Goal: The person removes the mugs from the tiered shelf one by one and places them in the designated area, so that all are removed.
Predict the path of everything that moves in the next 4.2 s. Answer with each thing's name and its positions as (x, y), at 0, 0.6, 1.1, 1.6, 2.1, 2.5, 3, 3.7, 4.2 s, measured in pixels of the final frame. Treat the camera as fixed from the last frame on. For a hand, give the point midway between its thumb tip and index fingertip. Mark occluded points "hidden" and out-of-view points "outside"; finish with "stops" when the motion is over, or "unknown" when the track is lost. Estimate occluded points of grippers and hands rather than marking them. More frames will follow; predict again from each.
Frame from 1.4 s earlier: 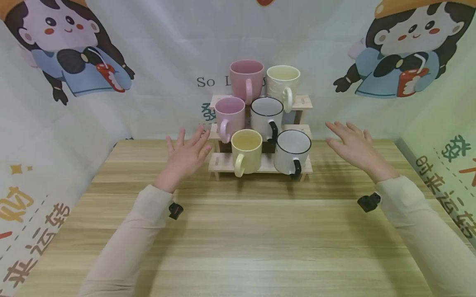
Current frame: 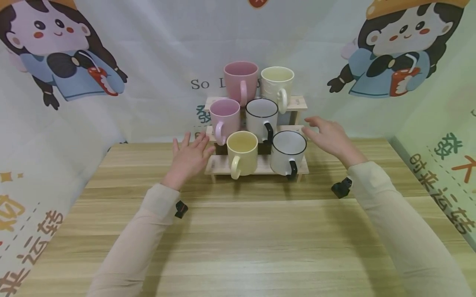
cream textured mug: (277, 86) (277, 86) (277, 86) (277, 86) (277, 86) (277, 86) (276, 85) (278, 85) (287, 86)
left hand: (209, 142) (210, 143) (210, 143) (208, 142) (208, 144) (207, 146) (204, 147) stops
right hand: (294, 125) (292, 125) (288, 115) (284, 108) (282, 101) (275, 99) (272, 101) (276, 101) (284, 101)

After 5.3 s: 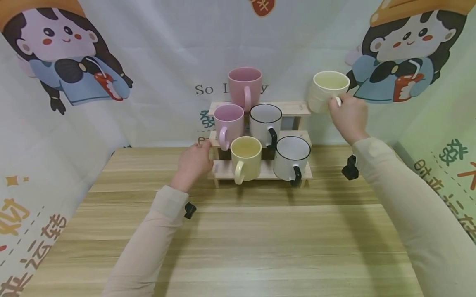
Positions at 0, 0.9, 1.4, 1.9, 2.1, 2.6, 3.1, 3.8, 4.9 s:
cream textured mug: (328, 92) (329, 114) (325, 128) (321, 137) (321, 139) stops
right hand: (323, 107) (324, 127) (320, 138) (317, 145) (317, 147) (316, 149) (313, 153) (315, 148) (307, 129)

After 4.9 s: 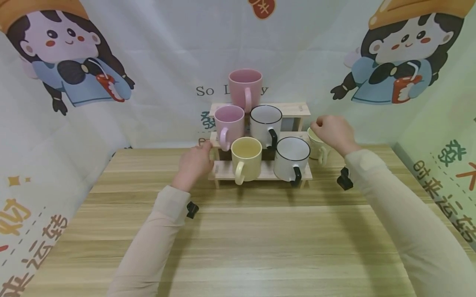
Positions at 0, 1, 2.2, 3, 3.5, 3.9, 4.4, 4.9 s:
large dusty pink mug: (245, 88) (245, 88) (245, 88) (244, 88) (244, 88) (244, 88) (246, 85) (255, 80)
right hand: (307, 130) (289, 115) (263, 101) (242, 103) (241, 104) (241, 100) (245, 94) (253, 88)

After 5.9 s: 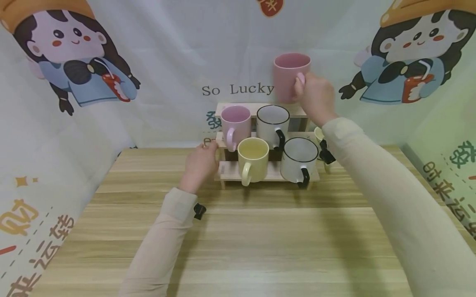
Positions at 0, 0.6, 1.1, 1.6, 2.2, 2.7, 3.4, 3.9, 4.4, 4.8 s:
large dusty pink mug: (291, 78) (322, 83) (347, 89) (368, 99) (375, 117) (369, 128) (364, 140) (364, 139) stops
right hand: (291, 87) (319, 93) (342, 98) (357, 108) (361, 121) (358, 132) (352, 143) (348, 147) (354, 143) (350, 140)

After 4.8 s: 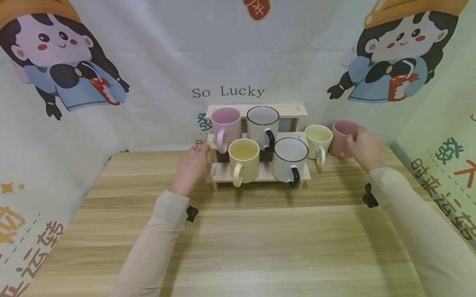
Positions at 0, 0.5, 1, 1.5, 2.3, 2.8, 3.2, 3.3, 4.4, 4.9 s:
white mug with black rim and handle: (263, 126) (263, 126) (263, 126) (263, 126) (263, 126) (262, 126) (262, 125) (264, 125) (282, 107) (302, 110)
right hand: (339, 139) (324, 138) (312, 137) (294, 136) (265, 137) (262, 139) (262, 136) (262, 136) (280, 119) (300, 123)

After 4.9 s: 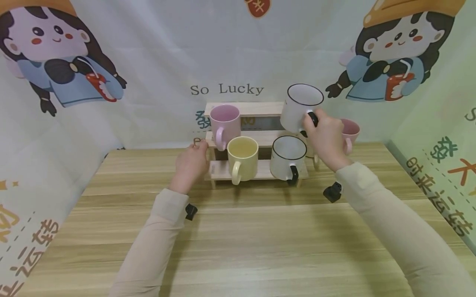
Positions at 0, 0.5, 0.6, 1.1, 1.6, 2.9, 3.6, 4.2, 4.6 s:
white mug with black rim and handle: (301, 108) (324, 116) (328, 118) (339, 132) (343, 141) (329, 160) (328, 160) stops
right hand: (299, 121) (321, 131) (324, 133) (334, 145) (337, 154) (325, 166) (317, 169) (308, 168) (318, 163)

